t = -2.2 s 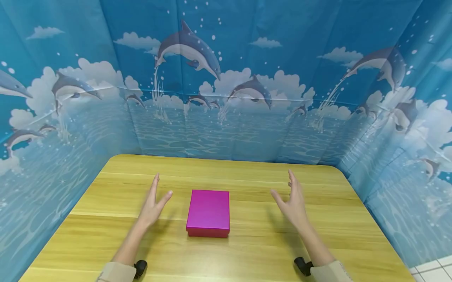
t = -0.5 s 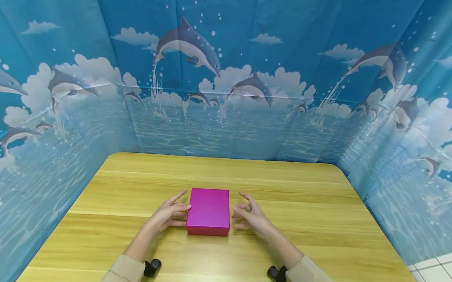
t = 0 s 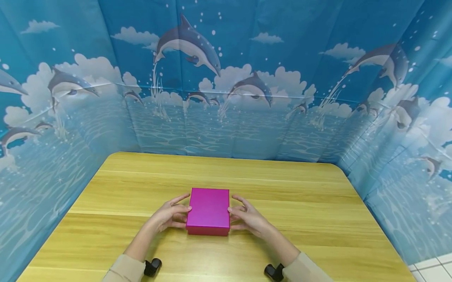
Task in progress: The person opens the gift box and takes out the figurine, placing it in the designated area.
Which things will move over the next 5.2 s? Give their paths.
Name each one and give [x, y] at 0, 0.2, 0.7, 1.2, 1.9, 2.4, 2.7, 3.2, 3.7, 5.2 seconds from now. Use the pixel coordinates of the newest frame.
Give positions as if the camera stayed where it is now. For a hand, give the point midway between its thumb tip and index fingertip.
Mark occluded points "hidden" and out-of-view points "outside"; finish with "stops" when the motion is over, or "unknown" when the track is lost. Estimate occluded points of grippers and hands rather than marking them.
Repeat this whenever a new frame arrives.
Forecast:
magenta gift box lid: [209, 208] [209, 209] [209, 208] [209, 208] [209, 207] [209, 205] [209, 203] [207, 200] [207, 195] [208, 195]
left hand: [197, 202] [197, 202] [197, 203] [198, 202] [198, 201] [197, 200] [196, 198] [194, 196] [194, 191] [193, 187]
right hand: [238, 202] [236, 202] [235, 203] [235, 203] [235, 202] [235, 200] [235, 197] [234, 194] [234, 189] [236, 188]

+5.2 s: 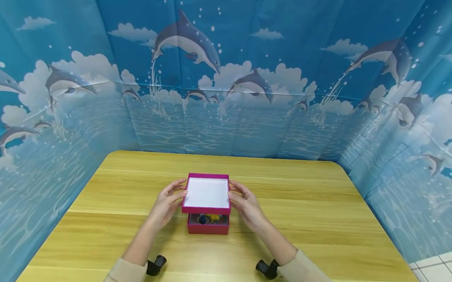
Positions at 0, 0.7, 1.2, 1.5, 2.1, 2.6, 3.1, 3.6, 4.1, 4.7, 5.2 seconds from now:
magenta gift box lid: [208, 193] [183, 197] [166, 200] [155, 202] [143, 208] [143, 217] [144, 220] stops
left hand: [193, 186] [171, 189] [152, 194] [142, 197] [130, 204] [131, 210] [136, 211] [138, 214] [139, 215] [134, 205] [143, 193]
right hand: [236, 187] [213, 190] [193, 191] [184, 192] [171, 200] [171, 209] [173, 212] [173, 214] [174, 215] [174, 198] [197, 175]

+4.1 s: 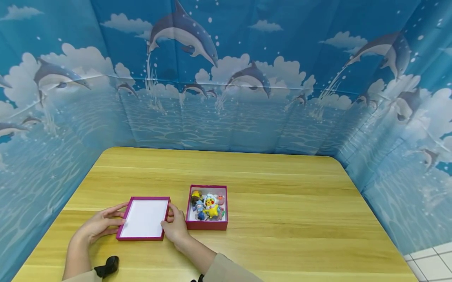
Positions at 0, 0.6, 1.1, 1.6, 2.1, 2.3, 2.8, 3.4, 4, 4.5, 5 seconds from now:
yellow Pikachu figurine with white hood: [211, 206] [211, 206] [211, 206] [211, 206] [211, 206] [211, 206] [211, 206] [211, 206] [212, 205] [218, 195] [233, 188]
left hand: [136, 212] [131, 203] [140, 190] [167, 187] [186, 191] [189, 193] [196, 196] stops
right hand: [172, 212] [171, 195] [195, 172] [208, 181] [215, 199] [214, 203] [214, 205] [214, 206] [214, 205] [222, 194] [238, 189]

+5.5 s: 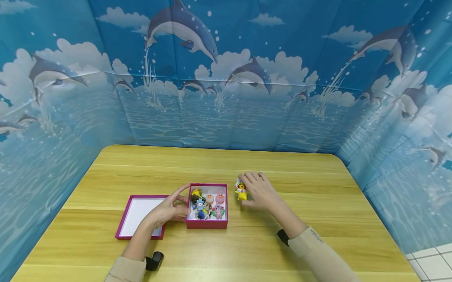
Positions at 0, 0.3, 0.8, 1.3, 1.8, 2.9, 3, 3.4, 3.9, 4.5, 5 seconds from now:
small light blue figurine: [200, 205] [200, 205] [200, 205] [200, 205] [200, 205] [200, 205] [200, 205] [200, 205] [201, 205] [201, 204] [208, 195]
right hand: [246, 190] [248, 192] [249, 192] [250, 192] [247, 189] [209, 200] [207, 202] [205, 204] [205, 204] [205, 202] [215, 194]

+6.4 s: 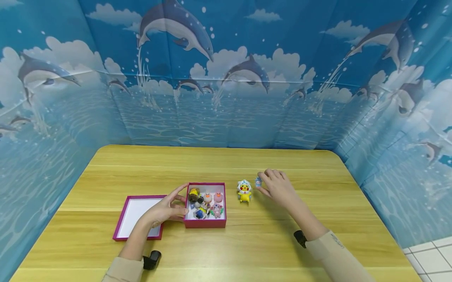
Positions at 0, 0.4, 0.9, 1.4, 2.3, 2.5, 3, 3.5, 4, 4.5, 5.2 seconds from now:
small light blue figurine: [258, 183] [261, 190] [261, 195] stops
right hand: [265, 183] [268, 190] [266, 194] [266, 193] [267, 193] [266, 188] [249, 183] [223, 190] [207, 200] stops

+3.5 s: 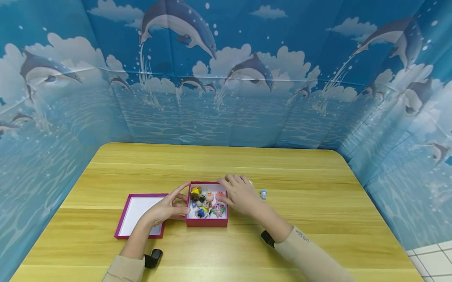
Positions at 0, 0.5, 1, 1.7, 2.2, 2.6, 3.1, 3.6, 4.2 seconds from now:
right hand: [225, 189] [209, 199] [206, 198] [207, 197] [209, 198] [209, 199] [208, 197] [209, 196] [212, 195]

